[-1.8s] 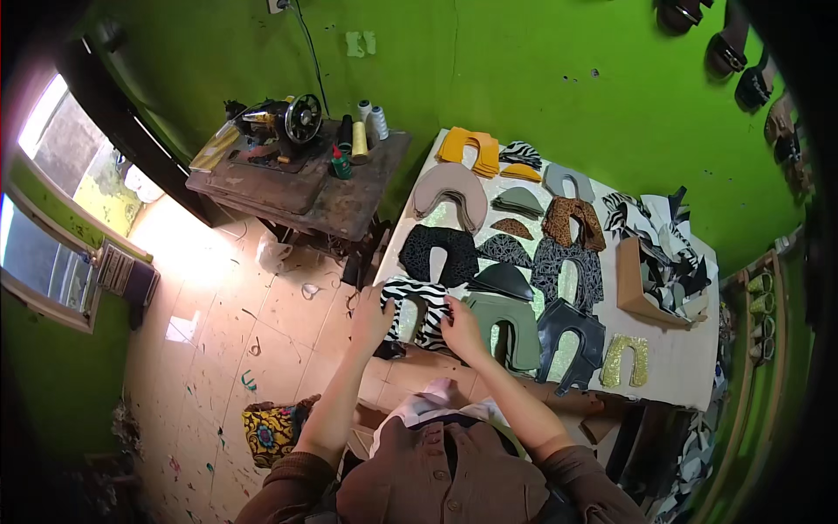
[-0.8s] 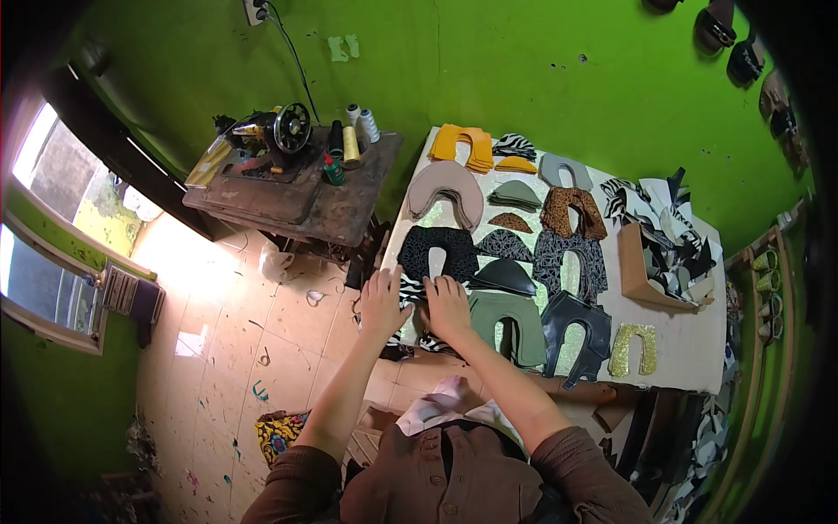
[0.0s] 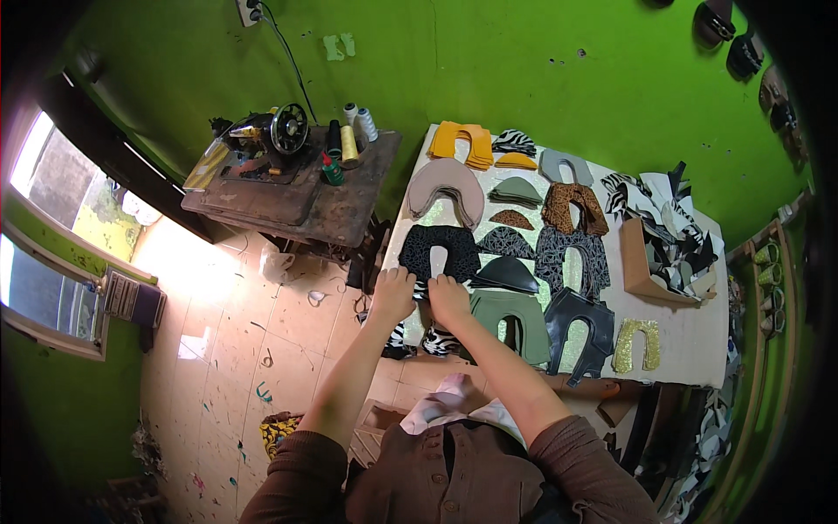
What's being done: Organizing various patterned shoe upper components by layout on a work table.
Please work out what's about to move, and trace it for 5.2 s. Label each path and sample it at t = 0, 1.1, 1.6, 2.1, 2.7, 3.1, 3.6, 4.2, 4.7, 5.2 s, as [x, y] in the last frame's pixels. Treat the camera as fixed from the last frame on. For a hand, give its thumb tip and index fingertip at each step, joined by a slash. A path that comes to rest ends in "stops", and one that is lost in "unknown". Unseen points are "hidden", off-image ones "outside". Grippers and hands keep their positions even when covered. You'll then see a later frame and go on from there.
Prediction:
gray geometric-print shoe upper: hidden hidden hidden hidden hidden hidden [688, 263] [691, 251] [711, 234] [710, 251]
left hand: [410, 301]/[411, 279] [412, 321]/[408, 294] [500, 305]/[500, 280] [634, 321]/[633, 308] [658, 272]/[659, 260] [652, 264]/[652, 253] [663, 272]/[663, 260] [671, 274]/[671, 261] [671, 266]/[671, 253] [700, 251]/[705, 210]
right hand: [436, 297]/[435, 288] [418, 327]/[432, 296] [525, 310]/[529, 287] [638, 325]/[639, 310] [659, 247]/[658, 239] [655, 243]/[654, 237] [698, 276]/[696, 268] [700, 253]/[705, 235] [728, 250]/[729, 237] [724, 255]/[724, 245]

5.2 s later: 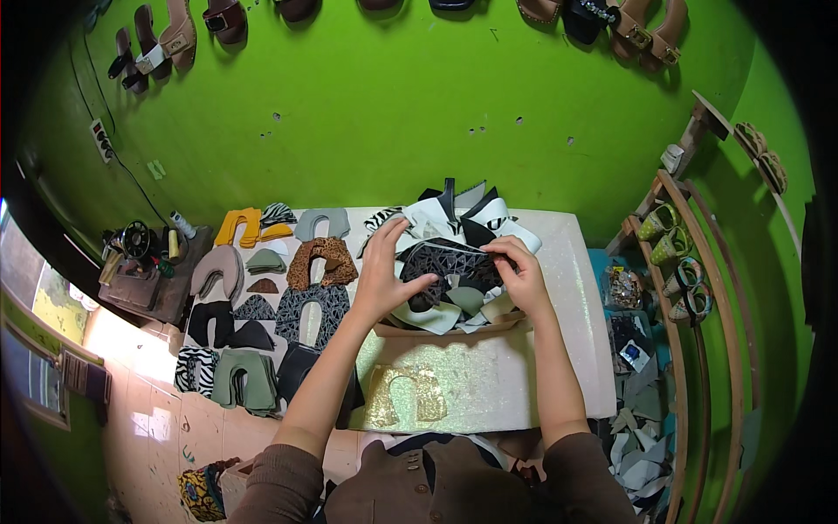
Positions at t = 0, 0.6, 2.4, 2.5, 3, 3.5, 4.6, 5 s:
gray geometric-print shoe upper: [449, 266] [439, 290] [300, 303] [297, 297] [309, 303] [313, 300] stops
left hand: [430, 271]/[403, 219] [441, 283]/[444, 266] [296, 299]/[303, 296] [288, 294]/[295, 293] [304, 299]/[303, 294] [305, 336]/[307, 310] [309, 346]/[311, 321] [317, 363]/[320, 348]
right hand: [498, 260]/[486, 247] [465, 286]/[457, 257] [328, 302]/[320, 276] [317, 297]/[310, 274] [330, 302]/[326, 284] [313, 338]/[312, 321] [332, 336]/[333, 319] [342, 373]/[352, 349]

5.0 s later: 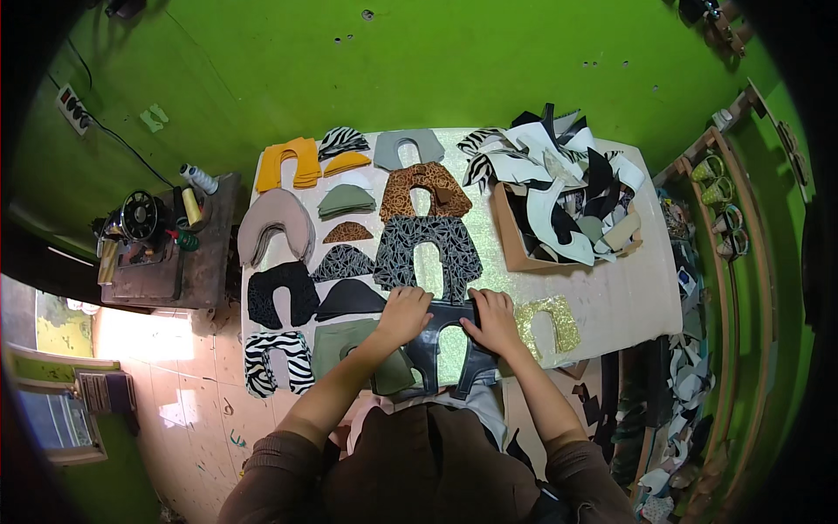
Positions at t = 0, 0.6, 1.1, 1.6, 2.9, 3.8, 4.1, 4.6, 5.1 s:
gray geometric-print shoe upper: [427, 241] [427, 241] [427, 241] [420, 242] [425, 239] [460, 244] [460, 244] [460, 244] hidden
gray geometric-print shoe upper: hidden hidden hidden hidden hidden [567, 252] [591, 238] [590, 212] [463, 205]
left hand: [431, 316]/[431, 297] [425, 323]/[422, 308] [417, 320]/[414, 301] [402, 255]/[380, 232] [411, 269]/[406, 247] [546, 253]/[550, 240] [563, 235]/[557, 229] [548, 223]/[536, 215] [414, 219]/[402, 213]
right hand: [464, 321]/[475, 291] [469, 321]/[468, 304] [462, 310]/[461, 293] [444, 253]/[453, 222] [438, 264]/[434, 251] [570, 256]/[561, 248] [600, 240]/[593, 231] [607, 200]/[603, 187] [496, 199]/[491, 171]

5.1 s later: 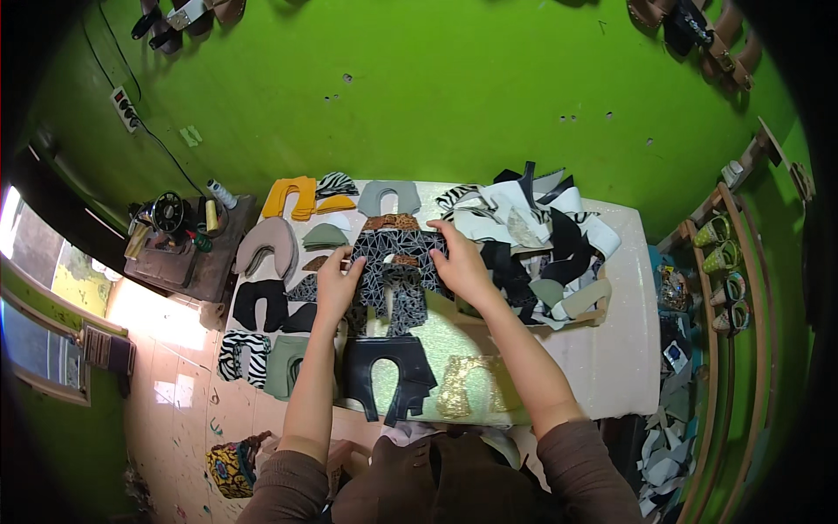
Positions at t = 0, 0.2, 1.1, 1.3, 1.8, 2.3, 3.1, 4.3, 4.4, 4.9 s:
gray geometric-print shoe upper: [397, 254] [377, 276] [380, 280] stops
black patterned shoe upper: hidden hidden hidden hidden hidden [493, 263] [537, 280] [469, 265] [465, 266] [463, 271]
left hand: [362, 260]/[355, 254] [350, 275]/[344, 268] [372, 293]/[366, 267] [381, 300]/[380, 274] [380, 301]/[377, 278] [476, 294]/[481, 278] [547, 292]/[547, 258] [464, 250]/[469, 243] [461, 255]/[465, 246] [458, 259]/[463, 253]
right hand: [432, 252]/[431, 225] [412, 268]/[409, 246] [406, 288]/[412, 269] [389, 293]/[394, 270] [391, 302]/[394, 277] [511, 280]/[516, 263] [561, 286]/[563, 278] [508, 270]/[505, 264] [506, 277]/[505, 267] [521, 273]/[520, 271]

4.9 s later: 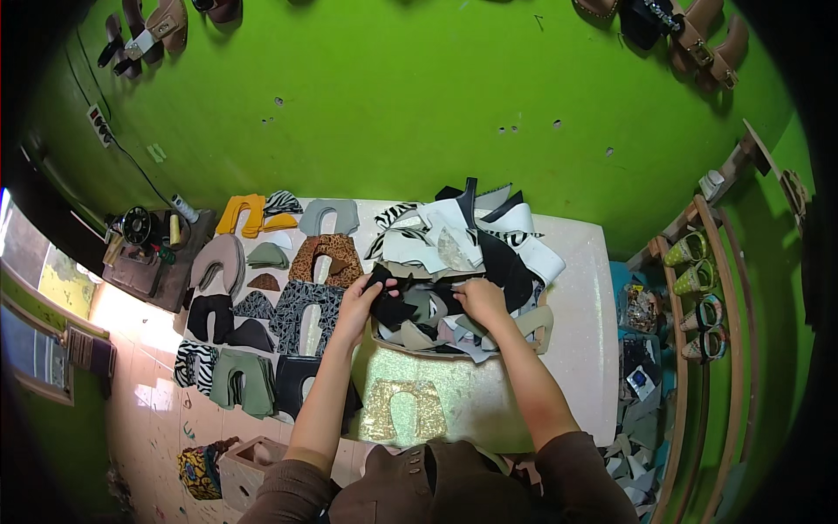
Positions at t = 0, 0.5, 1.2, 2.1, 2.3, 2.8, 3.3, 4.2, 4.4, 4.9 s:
black patterned shoe upper: [389, 295] [396, 292] [401, 298] [423, 298] [421, 305] [437, 314] [422, 298] [397, 339] [365, 336] [275, 331]
black patterned shoe upper: [503, 269] [493, 257] [494, 266] [488, 292] [462, 305] [472, 283] [432, 298] [423, 345] [390, 340] [287, 335]
left hand: [380, 283]/[387, 276] [388, 281]/[396, 273] [390, 286]/[397, 278] [419, 287]/[422, 275] [414, 288]/[423, 282] [433, 302]/[438, 289] [425, 290]/[431, 280] [394, 317]/[407, 312] [357, 317]/[368, 309] [265, 315]/[275, 311]
right hand: [457, 296]/[457, 294] [484, 259]/[483, 253] [498, 277]/[502, 252] [471, 282]/[469, 290] [460, 292]/[454, 298] [450, 292]/[453, 295] [452, 317]/[449, 303] [429, 363]/[423, 326] [394, 351]/[403, 312] [296, 342]/[301, 345]

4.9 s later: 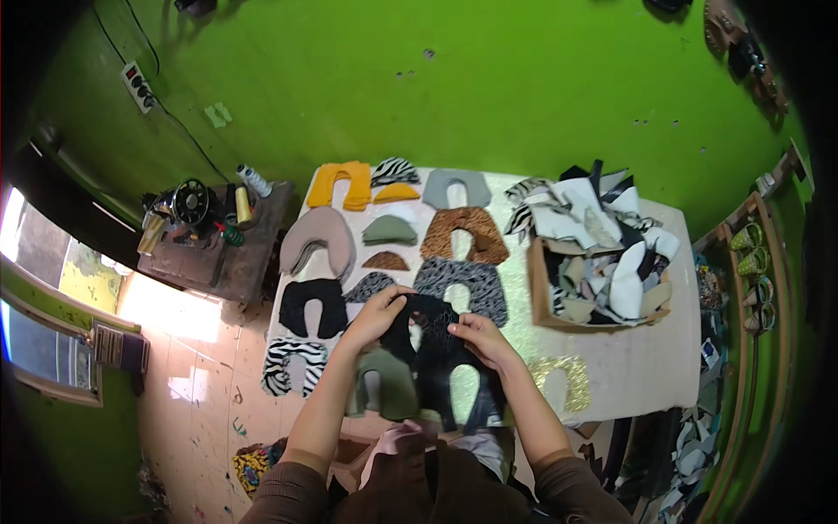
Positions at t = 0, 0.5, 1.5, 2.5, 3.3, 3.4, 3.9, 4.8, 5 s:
black patterned shoe upper: [416, 316] [333, 316] [314, 294] stops
black patterned shoe upper: [433, 320] [344, 317] [315, 294] stops
left hand: [407, 297]/[416, 293] [330, 304]/[336, 289] [301, 298]/[297, 286] [299, 290]/[297, 286] [296, 297]/[295, 290] [305, 300]/[307, 287] [312, 307]/[314, 288] [507, 332]/[509, 314] [543, 319]/[544, 301]
right hand: [451, 326]/[455, 329] [366, 318]/[368, 327] [340, 289]/[351, 287] [338, 282]/[341, 287] [343, 291]/[350, 285] [337, 297]/[338, 286] [322, 325]/[324, 297] [534, 347]/[524, 353] [580, 318]/[574, 316]

